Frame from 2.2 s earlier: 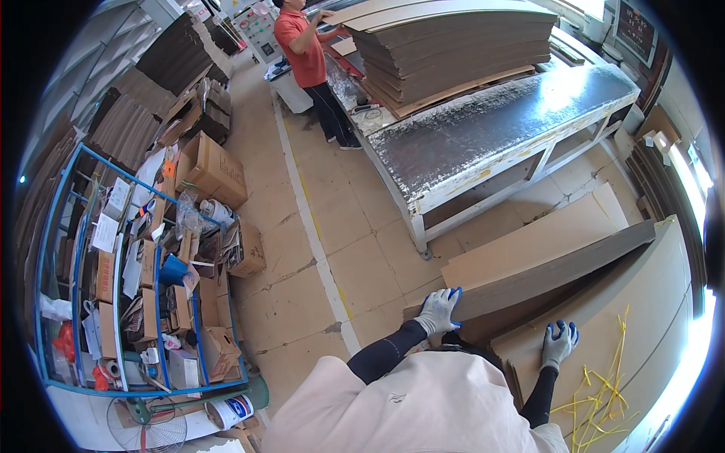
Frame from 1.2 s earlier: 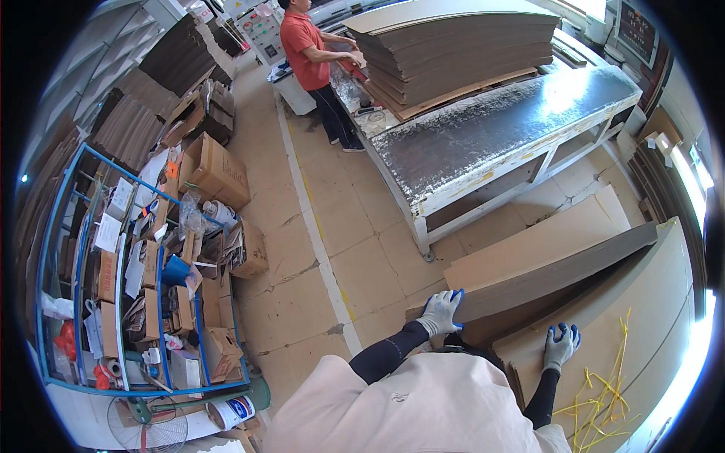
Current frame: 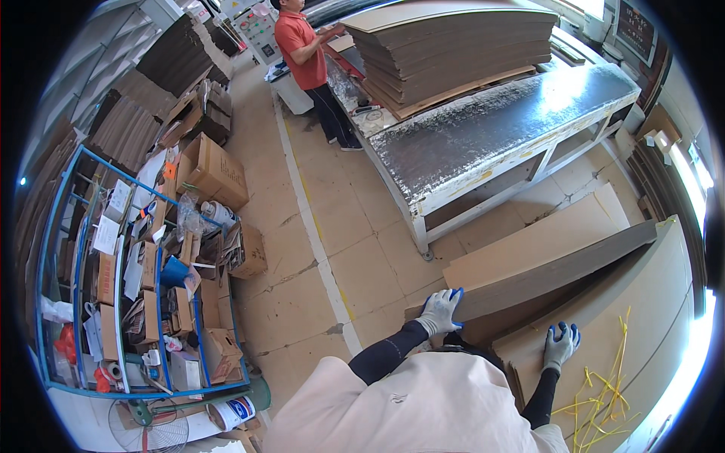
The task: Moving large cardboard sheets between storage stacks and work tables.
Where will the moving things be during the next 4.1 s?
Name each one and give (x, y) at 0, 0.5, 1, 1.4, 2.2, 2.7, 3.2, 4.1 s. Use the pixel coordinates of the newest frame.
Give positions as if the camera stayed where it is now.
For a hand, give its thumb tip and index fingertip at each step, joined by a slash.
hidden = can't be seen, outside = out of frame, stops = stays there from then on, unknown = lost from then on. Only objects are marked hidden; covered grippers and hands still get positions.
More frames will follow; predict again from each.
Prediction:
bundle of long brown cardboard sheets: (540, 284) (540, 283) (540, 284) (540, 283) (541, 284) (540, 283) (540, 283) (551, 271)

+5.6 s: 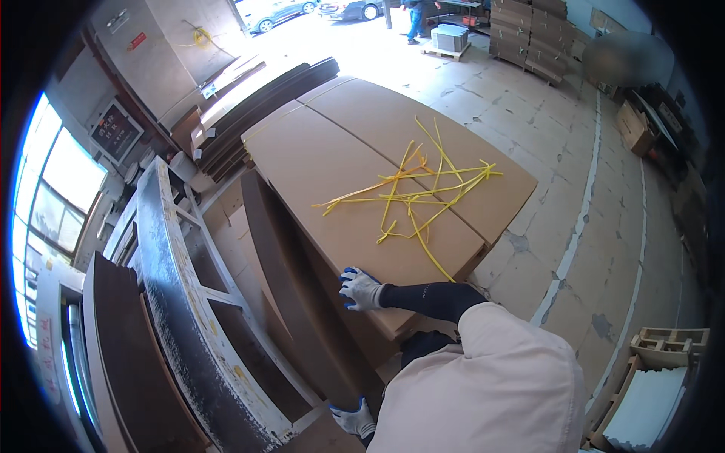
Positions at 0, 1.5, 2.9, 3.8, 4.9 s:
bundle of long brown cardboard sheets: (304, 294) (304, 292) (308, 330) (306, 328) (297, 314)
left hand: (363, 398)/(328, 407) (366, 397)/(330, 405) (376, 382)/(341, 393) (374, 381)/(339, 392) (372, 389)/(337, 398)
right hand: (348, 308)/(347, 295) (349, 308)/(346, 295) (355, 287)/(350, 279) (354, 286)/(350, 278) (353, 296)/(348, 286)

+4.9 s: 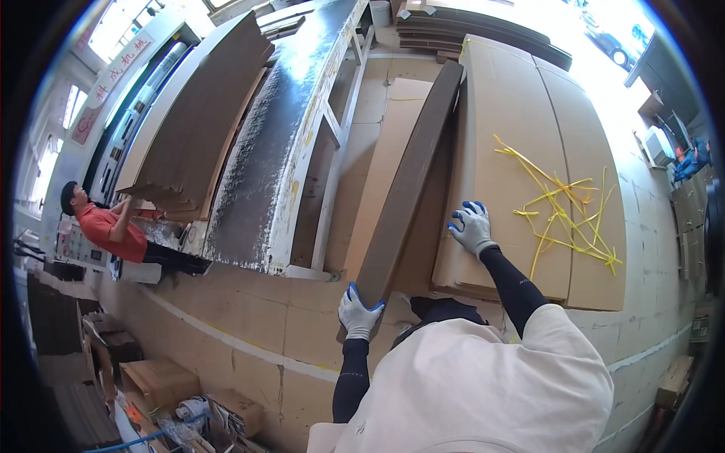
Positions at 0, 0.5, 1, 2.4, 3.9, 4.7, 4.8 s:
bundle of long brown cardboard sheets: (408, 193) (410, 193) (415, 197) (409, 201) (416, 217) stops
left hand: (382, 304)/(350, 283) (383, 304)/(351, 282) (388, 301)/(355, 280) (378, 301)/(342, 283) (382, 402)/(383, 404) (321, 409)/(325, 413) (308, 402)/(312, 405)
right hand: (451, 226)/(456, 215) (453, 225)/(457, 215) (458, 224)/(461, 214) (453, 224)/(458, 214) (388, 272)/(383, 265) (374, 347)/(377, 331) (369, 349)/(373, 332)

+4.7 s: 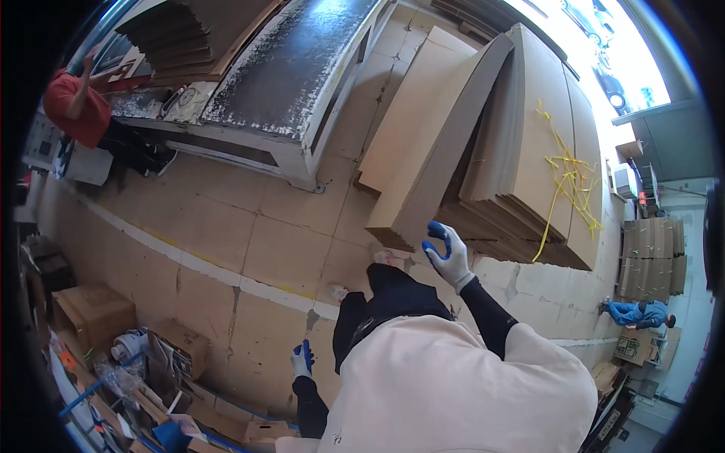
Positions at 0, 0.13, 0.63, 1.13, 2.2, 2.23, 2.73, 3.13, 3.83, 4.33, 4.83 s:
bundle of long brown cardboard sheets: (439, 147) (439, 147) (439, 147) (439, 147) (439, 147) (439, 147) (443, 128) (450, 140) (451, 141) (502, 103) (514, 140)
left hand: (305, 339)/(306, 343) (289, 329)/(290, 334) (241, 313)/(243, 319) (198, 255)/(200, 257) (231, 148)/(235, 138) (239, 141)/(243, 129) (316, 89)/(307, 64) (315, 92)/(311, 65) (316, 92)/(310, 67) (383, 51)/(374, 42) (351, 28)/(389, 28)
right hand: (427, 243)/(435, 223) (425, 243)/(434, 223) (267, 227)/(272, 211) (242, 166)/(256, 157) (405, 141)/(457, 152) (416, 132)/(468, 144) (468, 71)/(507, 84) (475, 81)/(505, 94) (483, 81)/(511, 89) (498, 127)/(551, 127) (412, 347)/(494, 331)

